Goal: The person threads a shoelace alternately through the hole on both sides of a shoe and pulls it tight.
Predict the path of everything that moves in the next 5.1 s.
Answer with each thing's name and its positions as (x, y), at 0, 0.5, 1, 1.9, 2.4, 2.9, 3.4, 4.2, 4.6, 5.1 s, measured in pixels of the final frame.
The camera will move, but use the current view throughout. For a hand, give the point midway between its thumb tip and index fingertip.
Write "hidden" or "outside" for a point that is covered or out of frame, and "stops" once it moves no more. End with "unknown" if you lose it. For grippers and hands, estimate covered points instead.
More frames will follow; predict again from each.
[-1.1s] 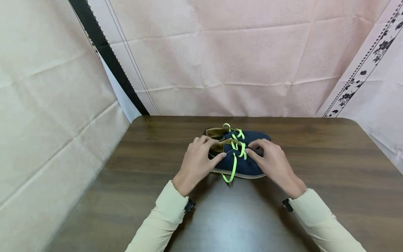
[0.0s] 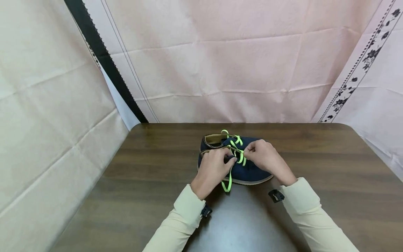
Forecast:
navy blue shoe: (242, 170) (240, 171) (240, 172) (240, 175) (237, 173) (235, 176) (237, 177) (232, 176) stops
neon green shoelace: (239, 155) (240, 156) (241, 154) (241, 155) (246, 148) (259, 158) (263, 170) (240, 174) (222, 146) (136, 118)
left hand: (234, 158) (232, 160) (230, 161) (230, 166) (224, 166) (222, 168) (234, 166) (232, 144) (200, 112) (97, 79)
right hand: (249, 156) (246, 153) (250, 147) (247, 145) (260, 139) (276, 129) (279, 167) (241, 170) stops

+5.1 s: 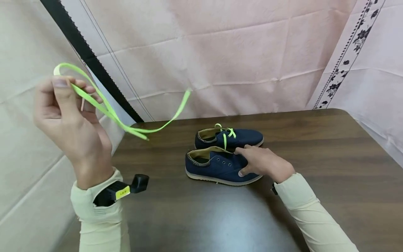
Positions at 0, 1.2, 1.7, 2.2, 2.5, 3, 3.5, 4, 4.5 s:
navy blue shoe: (223, 168) (223, 170) (204, 170) (168, 177) (161, 169) stops
navy blue shoe: (229, 139) (227, 142) (225, 142) (224, 143) (220, 143) (227, 143) (229, 147) (231, 145) (225, 146)
neon green shoelace: (115, 118) (142, 178) stops
neon green shoelace: (228, 134) (228, 134) (228, 134) (221, 139) (220, 140) (224, 139) (228, 141) (235, 130) (266, 133)
left hand: (72, 81) (205, 147) (189, 154) (172, 146) (206, 136) (224, 133) (222, 139) (219, 148) (213, 149)
right hand: (235, 165) (232, 136) (230, 137) (229, 133) (226, 132) (232, 134) (230, 134) (245, 114) (285, 107)

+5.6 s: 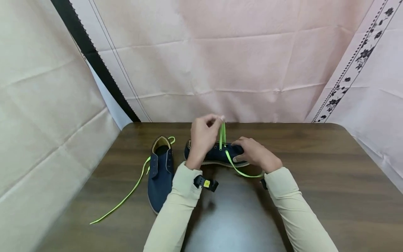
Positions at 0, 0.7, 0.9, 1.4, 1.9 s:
neon green shoelace: (225, 149) (225, 116) (259, 135) (326, 169) (326, 169)
left hand: (224, 118) (243, 74) (263, 109) (217, 151) unknown
right hand: (231, 152) (234, 129) (248, 131) (288, 134) unknown

